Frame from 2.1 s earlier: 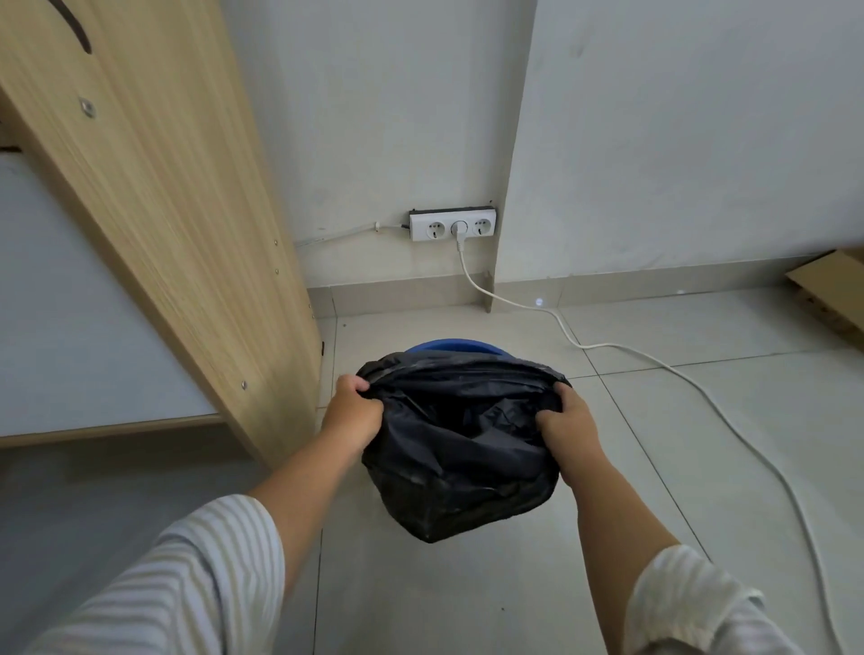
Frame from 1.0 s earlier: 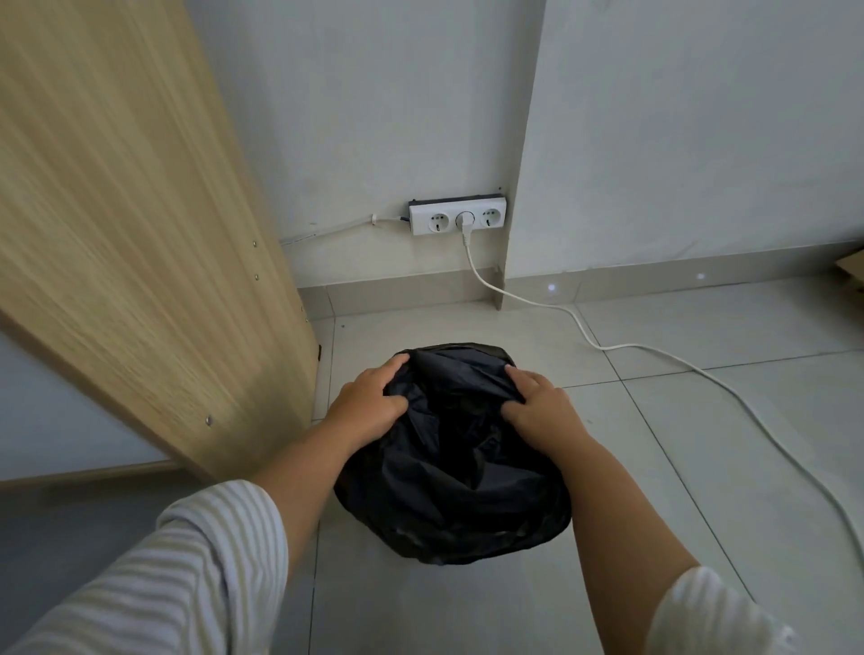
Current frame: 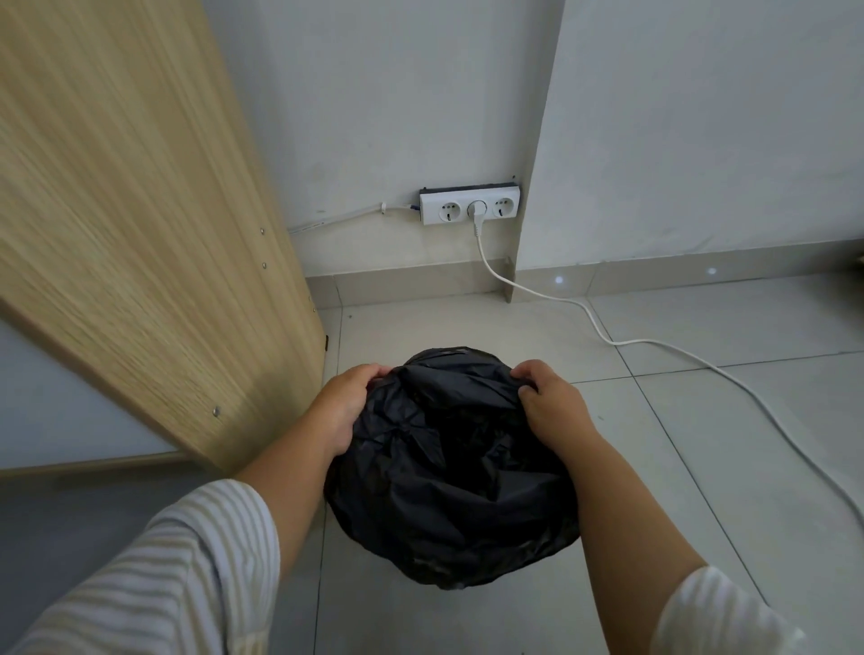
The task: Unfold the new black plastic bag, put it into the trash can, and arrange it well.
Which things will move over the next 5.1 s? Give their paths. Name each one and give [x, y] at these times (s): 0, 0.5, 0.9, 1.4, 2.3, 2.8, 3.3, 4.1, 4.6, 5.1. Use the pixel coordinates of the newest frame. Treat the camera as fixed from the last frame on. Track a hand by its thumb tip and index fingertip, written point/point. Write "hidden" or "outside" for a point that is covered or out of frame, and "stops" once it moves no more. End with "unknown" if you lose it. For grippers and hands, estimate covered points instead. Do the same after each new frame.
black plastic bag: [454, 466] [451, 471] [452, 470] [447, 457] [443, 423] [440, 415] [437, 411] [454, 412] [450, 419] [463, 416]
left hand: [386, 369]/[402, 373] [395, 374]/[387, 414] [385, 413]/[383, 424] [366, 419]/[354, 418] [369, 463]/[378, 434] [392, 476]/[400, 449] [378, 451]/[381, 439] [395, 443]/[394, 439] [399, 473]/[407, 449] [416, 469]/[405, 433]
right hand: [527, 386]/[513, 372] [525, 385]/[534, 401] [538, 385]/[542, 423] [571, 469]/[551, 461] [516, 439]/[510, 433] [501, 442]/[505, 446] [505, 468]/[498, 454] [535, 427]/[529, 433] [537, 467]/[537, 472] [526, 477]/[521, 467]

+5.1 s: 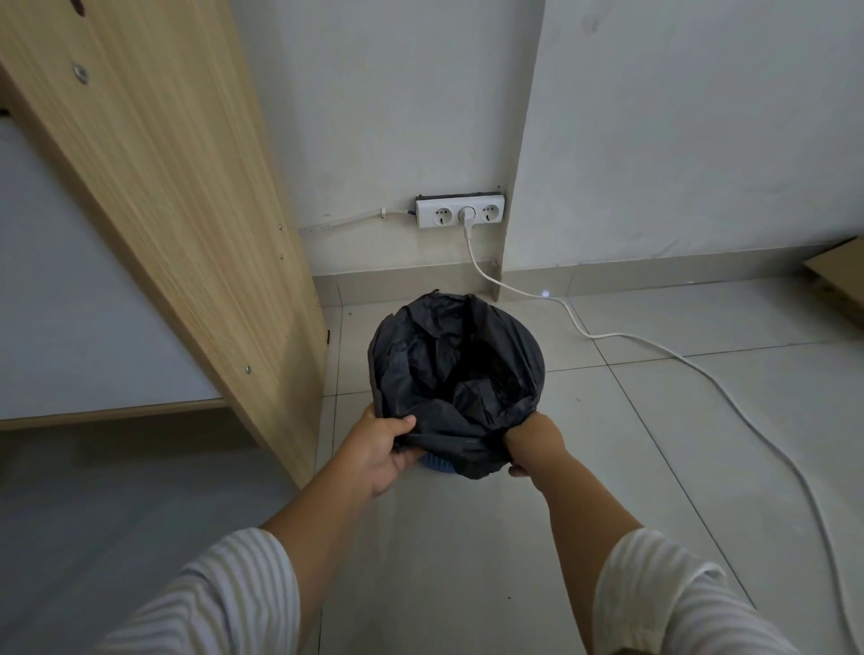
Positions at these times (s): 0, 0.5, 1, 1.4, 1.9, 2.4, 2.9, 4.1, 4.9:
black plastic bag: [456, 382] [452, 375] [450, 378] [450, 385] [447, 390] [441, 392] [447, 385] [451, 373] [443, 367]
left hand: [417, 423]/[406, 397] [384, 419]/[394, 409] [385, 448]/[397, 415] [400, 431]/[399, 422] [365, 396]/[373, 407] [369, 410]/[382, 412] [403, 409]/[413, 415] [425, 430]/[425, 411] [432, 431]/[439, 421]
right hand: [510, 433]/[506, 428] [498, 399]/[497, 402] [501, 394]/[500, 399] [504, 393]/[502, 402] [503, 395]/[500, 402] [506, 393]/[505, 403] [502, 391]/[504, 407] [486, 421]/[479, 417] [468, 414]/[467, 410]

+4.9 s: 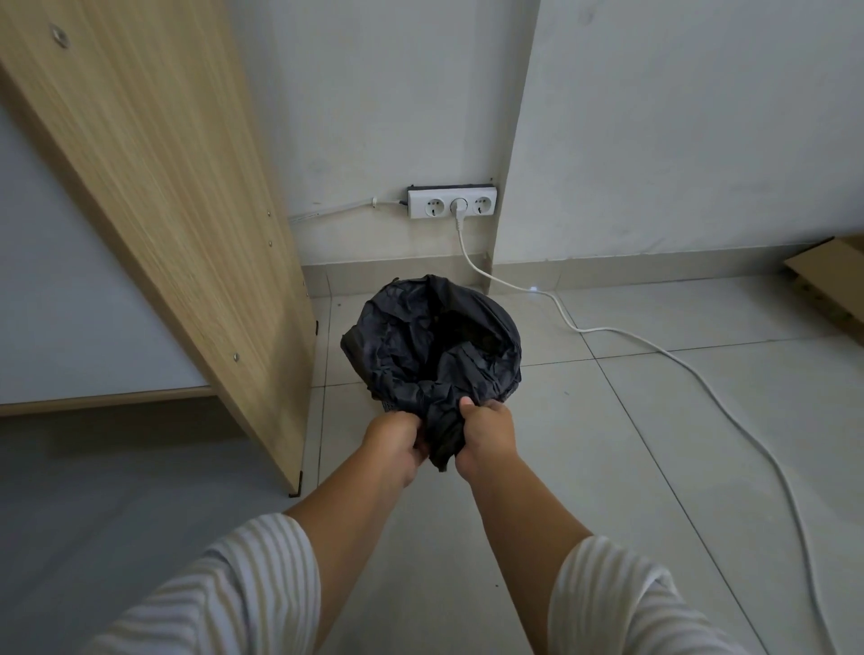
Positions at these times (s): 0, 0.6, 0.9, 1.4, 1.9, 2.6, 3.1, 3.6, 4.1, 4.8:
left hand: [423, 421]/[430, 412] [444, 417]/[445, 411] [437, 412]/[437, 412] [430, 416]/[438, 418] [445, 428]/[441, 429] [440, 422]/[453, 435] [447, 434]/[453, 431] [439, 438]/[449, 437] [443, 433]/[439, 432] [444, 438]/[444, 429]
right hand: [459, 405]/[458, 401] [454, 425]/[459, 416] [447, 415]/[455, 419] [432, 429]/[441, 429] [456, 431]/[454, 428] [456, 433]/[454, 421] [460, 437]/[462, 434] [460, 433]/[451, 431] [444, 442]/[445, 432] [456, 420]/[456, 418]

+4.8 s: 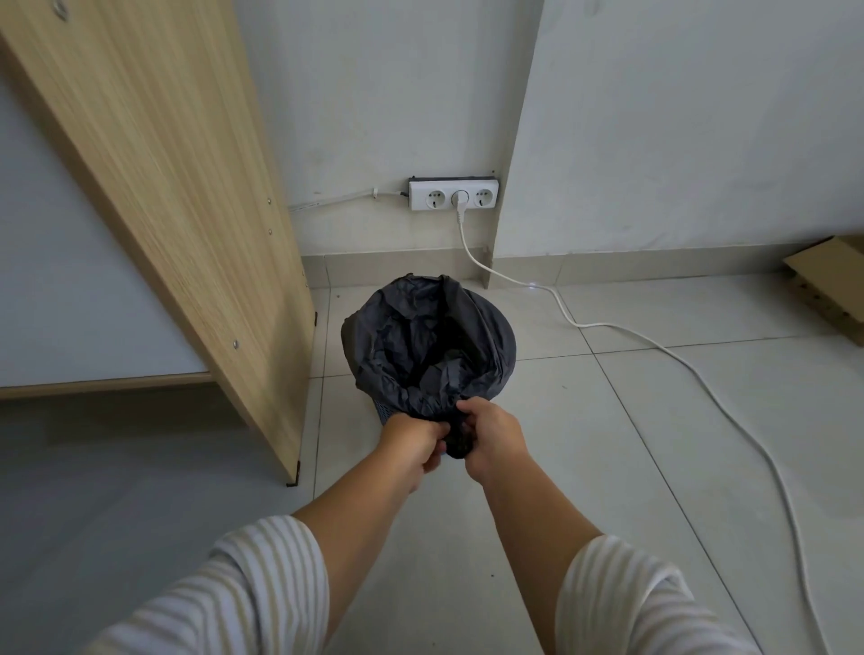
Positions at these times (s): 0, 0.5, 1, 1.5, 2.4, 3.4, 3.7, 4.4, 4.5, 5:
black plastic bag: [429, 352] [428, 351] [413, 345] [422, 344] [431, 344] [434, 349] [433, 350] [427, 354] [424, 355] [430, 368]
blue mesh trash can: hidden [449, 435] [441, 439] [432, 442] [449, 435] [445, 437] [441, 439] [426, 441] [424, 442] [425, 457]
left hand: [443, 429]/[443, 420] [434, 394]/[437, 398] [433, 394]/[430, 406] [434, 394]/[427, 409] [431, 404]/[434, 408] [414, 399]/[401, 390] [407, 396]/[401, 390] [370, 380]/[378, 385] [368, 378]/[375, 384] [358, 378]/[362, 376]
right hand: [455, 410]/[454, 409] [453, 410]/[454, 405] [441, 409]/[439, 410] [446, 411]/[444, 400] [461, 395]/[455, 396] [498, 380]/[483, 386] [496, 381]/[492, 383] [473, 403]/[472, 389] [471, 405]/[469, 391] [501, 401]/[493, 383]

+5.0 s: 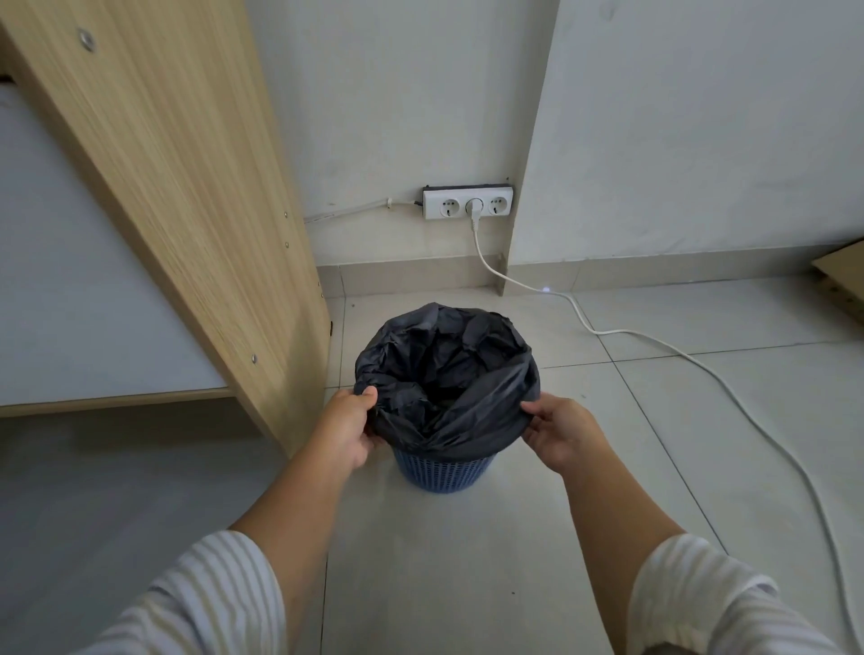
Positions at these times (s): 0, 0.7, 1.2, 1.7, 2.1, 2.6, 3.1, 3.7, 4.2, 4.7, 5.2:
left hand: [374, 391]/[378, 388] [371, 380]/[372, 379] [365, 363]/[363, 356] [366, 366]/[370, 360] [374, 365]/[375, 359] [376, 368]/[379, 362] [373, 365]/[377, 360] [378, 375]/[379, 377] [365, 371]/[368, 371] [362, 373]/[366, 376] [357, 374]/[363, 379]
right hand: [520, 414]/[511, 395] [529, 369]/[536, 349] [504, 402]/[525, 366] [436, 427]/[448, 406] [432, 399]/[439, 385] [416, 380]/[417, 368] [437, 388]/[446, 358] [438, 388]/[438, 352] [508, 340]/[498, 327] [516, 350]/[508, 371] [511, 363]/[499, 371]

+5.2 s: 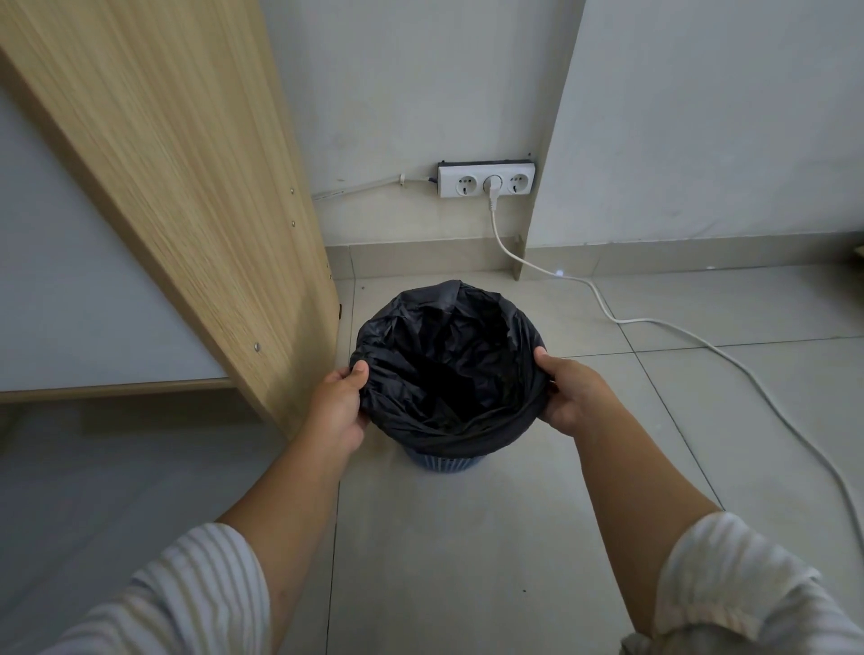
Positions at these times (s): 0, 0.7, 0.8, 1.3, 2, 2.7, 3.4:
black plastic bag: [451, 367] [449, 368] [449, 367] [457, 329] [448, 318] stops
blue mesh trash can: [444, 461] [444, 463] [446, 460] [451, 417] [440, 404] [445, 405] [449, 404]
left hand: [366, 363]/[373, 369] [365, 348]/[385, 370] [365, 346]/[383, 365] [387, 363]/[389, 346] [395, 361]/[383, 346] [409, 369]/[394, 355] [404, 360]/[382, 348]
right hand: [531, 355]/[518, 363] [526, 366]/[514, 369] [526, 367]/[514, 370] [514, 360]/[505, 364] [484, 369]/[481, 378] [492, 367]/[486, 366] [506, 353]/[527, 362]

